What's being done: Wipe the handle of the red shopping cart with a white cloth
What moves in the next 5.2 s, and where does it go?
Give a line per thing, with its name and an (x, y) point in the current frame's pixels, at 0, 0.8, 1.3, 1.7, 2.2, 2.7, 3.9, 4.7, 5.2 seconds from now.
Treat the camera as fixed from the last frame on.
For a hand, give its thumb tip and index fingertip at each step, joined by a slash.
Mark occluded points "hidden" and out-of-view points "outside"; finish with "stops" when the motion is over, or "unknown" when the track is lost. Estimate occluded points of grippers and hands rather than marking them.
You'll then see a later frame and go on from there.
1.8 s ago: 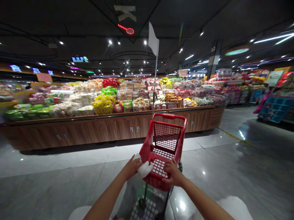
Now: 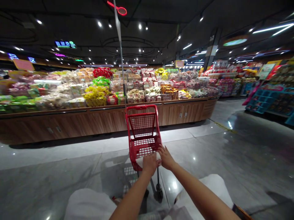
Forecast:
small red shopping cart with a flag: (144, 139) (140, 140) (141, 139) (144, 139) (146, 145) (142, 146) (139, 146) (145, 144) (160, 139)
white cloth: (148, 160) (144, 159) (133, 159) (136, 159) (132, 145) (132, 150) (124, 146) (107, 137) (140, 141)
left hand: (158, 160)/(154, 154) (151, 162)/(151, 156) (130, 162)/(135, 159) (139, 164)/(143, 161) (129, 146)/(134, 144) (141, 154)/(140, 148) (128, 148)/(131, 145) (116, 136)/(115, 138) (146, 145)/(146, 140)
right hand: (159, 160)/(155, 152) (156, 163)/(151, 153) (158, 159)/(153, 153) (144, 170)/(143, 161) (160, 168)/(160, 169) (152, 158)/(152, 157) (156, 151)/(158, 153) (162, 145)/(160, 141) (155, 135)/(153, 141)

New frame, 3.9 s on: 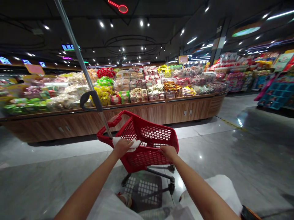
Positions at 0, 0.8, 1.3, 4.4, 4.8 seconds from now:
small red shopping cart with a flag: (142, 144) (148, 142) (163, 138) (158, 136) (157, 134)
white cloth: (127, 144) (110, 136) (142, 139) (144, 130) (148, 131)
left hand: (131, 146)/(134, 143) (119, 135)/(118, 136) (149, 143)/(149, 138) (151, 133)/(152, 129) (156, 136)/(156, 130)
right hand: (159, 149)/(161, 151) (165, 143)/(163, 139) (157, 134)/(156, 139) (174, 127)/(171, 134) (159, 133)/(159, 134)

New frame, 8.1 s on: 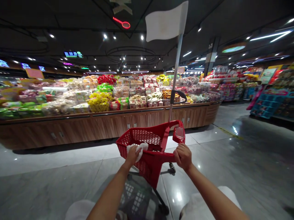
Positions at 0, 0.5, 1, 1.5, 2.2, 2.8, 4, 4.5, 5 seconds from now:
small red shopping cart with a flag: (150, 150) (144, 148) (142, 147) (144, 150) (145, 151) (146, 152) (151, 147) (154, 148) (159, 147)
white cloth: (139, 150) (159, 149) (145, 150) (135, 153) (158, 151) (130, 161) (143, 162) (139, 170) (135, 163)
left hand: (140, 147)/(140, 148) (170, 149)/(169, 144) (152, 149)/(152, 144) (139, 152)/(141, 147) (163, 151)/(164, 144) (136, 160)/(137, 155) (148, 159)/(149, 151) (138, 174)/(145, 166) (136, 168)/(138, 163)
right hand: (174, 150)/(175, 157) (175, 142)/(175, 148) (171, 140)/(170, 144) (165, 144)/(165, 143) (170, 141)/(171, 145) (173, 141)/(174, 145) (151, 156)/(149, 152) (156, 154)/(157, 154) (153, 165)/(155, 169)

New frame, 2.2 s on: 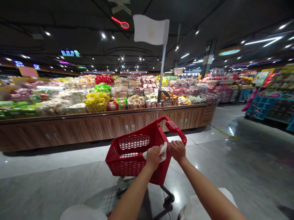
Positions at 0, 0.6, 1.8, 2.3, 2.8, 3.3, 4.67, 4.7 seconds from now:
small red shopping cart with a flag: (143, 153) (145, 154) (149, 148) (153, 149) (157, 148) (161, 149) (142, 144) (142, 144)
white cloth: (157, 153) (128, 164) (141, 164) (137, 172) (134, 165) hidden (138, 162) (138, 160)
left hand: (162, 153)/(162, 146) (134, 162)/(135, 157) (146, 161)/(147, 153) (136, 177)/(144, 169) (134, 170)/(137, 165) unknown
right hand: (168, 143)/(170, 146) (172, 143)/(173, 146) (150, 158)/(148, 154) (154, 155)/(155, 156) (152, 168)/(153, 172) (152, 179)/(155, 178) (145, 169)/(144, 169) (146, 168)/(145, 169)

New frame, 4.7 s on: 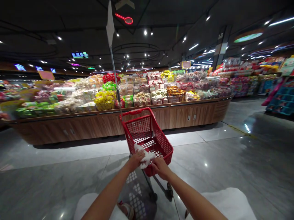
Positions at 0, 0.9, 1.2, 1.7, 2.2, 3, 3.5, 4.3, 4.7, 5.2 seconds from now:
small red shopping cart with a flag: (148, 141) (140, 148) (141, 149) (140, 148) (139, 148) (139, 147) (138, 146) (140, 148) (143, 149) (151, 148)
white cloth: (144, 156) (151, 159) (134, 155) (156, 159) (142, 156) (150, 158) (140, 156) (114, 144) (134, 148) (115, 142)
left hand: (142, 161)/(147, 157) (161, 164)/(160, 157) (138, 157)/(136, 153) (162, 162)/(159, 154) (146, 157)/(141, 155) (159, 162)/(157, 157) (152, 158)/(148, 154) (117, 148)/(123, 143) (138, 151)/(144, 147) (115, 146)/(120, 140)
right hand: (152, 164)/(152, 165) (160, 164)/(161, 163) (164, 164)/(166, 163) (165, 162)/(166, 161) (163, 162)/(166, 161) (163, 162)/(164, 161) (163, 162)/(163, 160) (168, 155)/(169, 155) (155, 153)/(150, 147) (168, 151)/(163, 144)

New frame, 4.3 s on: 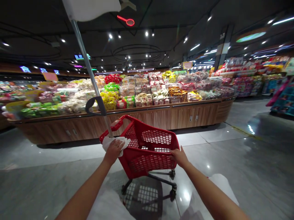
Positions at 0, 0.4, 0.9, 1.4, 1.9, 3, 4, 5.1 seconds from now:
small red shopping cart with a flag: (142, 148) (145, 149) (153, 148) (166, 143) (170, 142) (159, 143) (154, 142) (162, 145)
white cloth: (116, 144) (136, 148) (117, 142) (146, 144) (148, 130) (142, 136) (130, 139) (152, 147)
left hand: (119, 148)/(125, 144) (140, 151)/(146, 147) (117, 146)/(122, 140) (147, 147)/(151, 142) (153, 133)/(155, 131) (150, 135)/(148, 133) (133, 138)/(132, 141) unknown
right hand: (171, 155)/(171, 156) (157, 153)/(152, 147) (170, 151)/(165, 144) (156, 140)/(157, 136) (171, 140)/(171, 135) (165, 145)/(161, 142) (172, 139)/(172, 142) (177, 142)/(173, 141)

